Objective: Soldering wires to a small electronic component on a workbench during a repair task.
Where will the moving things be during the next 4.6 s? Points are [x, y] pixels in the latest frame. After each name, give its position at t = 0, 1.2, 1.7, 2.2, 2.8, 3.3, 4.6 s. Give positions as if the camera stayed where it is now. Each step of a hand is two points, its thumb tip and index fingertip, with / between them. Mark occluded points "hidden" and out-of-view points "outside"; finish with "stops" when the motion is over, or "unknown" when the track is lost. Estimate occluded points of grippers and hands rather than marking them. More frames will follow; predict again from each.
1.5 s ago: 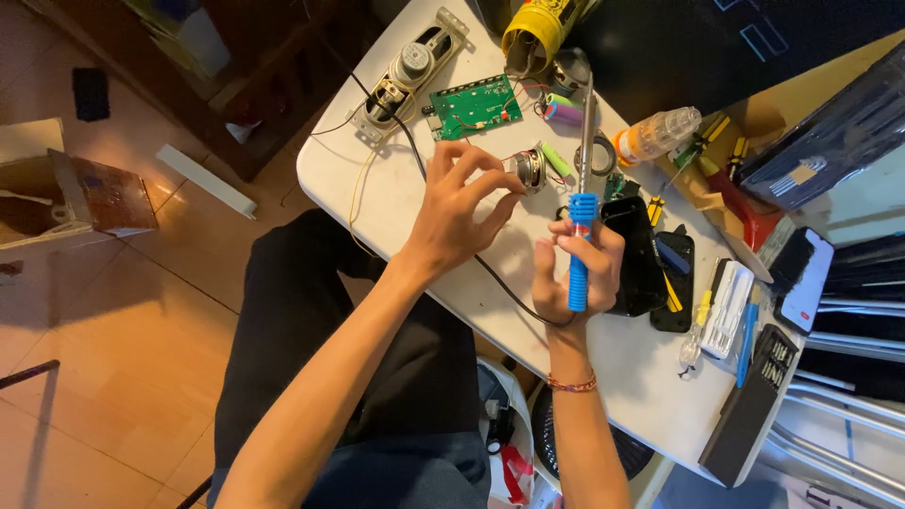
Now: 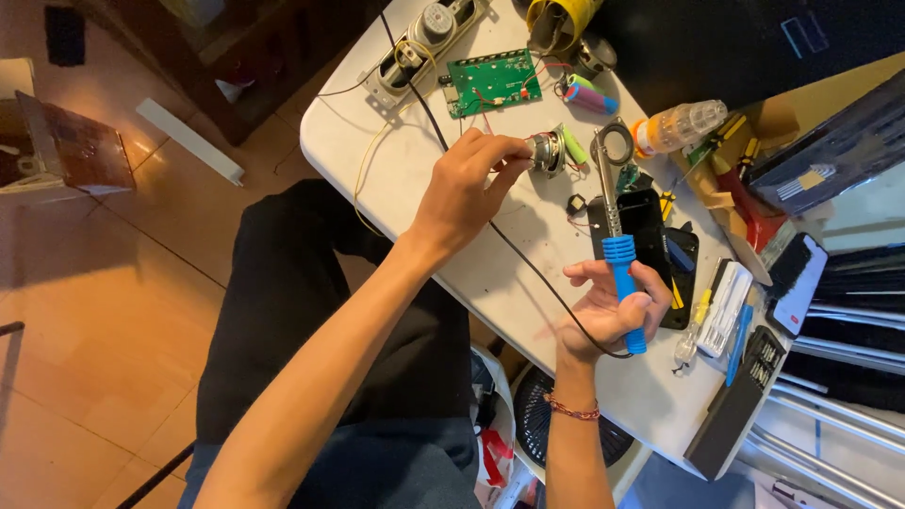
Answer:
blue-handled soldering iron: [618, 249] [600, 251] [593, 254] [592, 252] [590, 252] stops
left hand: [522, 158]/[530, 154] [535, 162]/[526, 173] [538, 161]/[531, 173] [537, 162]/[528, 176] [538, 162]/[530, 176] [536, 165]/[521, 181] [532, 168]/[518, 182]
right hand: [648, 300]/[639, 267] [616, 295]/[618, 276] [615, 295]/[613, 278] [613, 293]/[609, 277] [612, 294]/[608, 279] [605, 288]/[608, 280] [595, 289]/[598, 281]

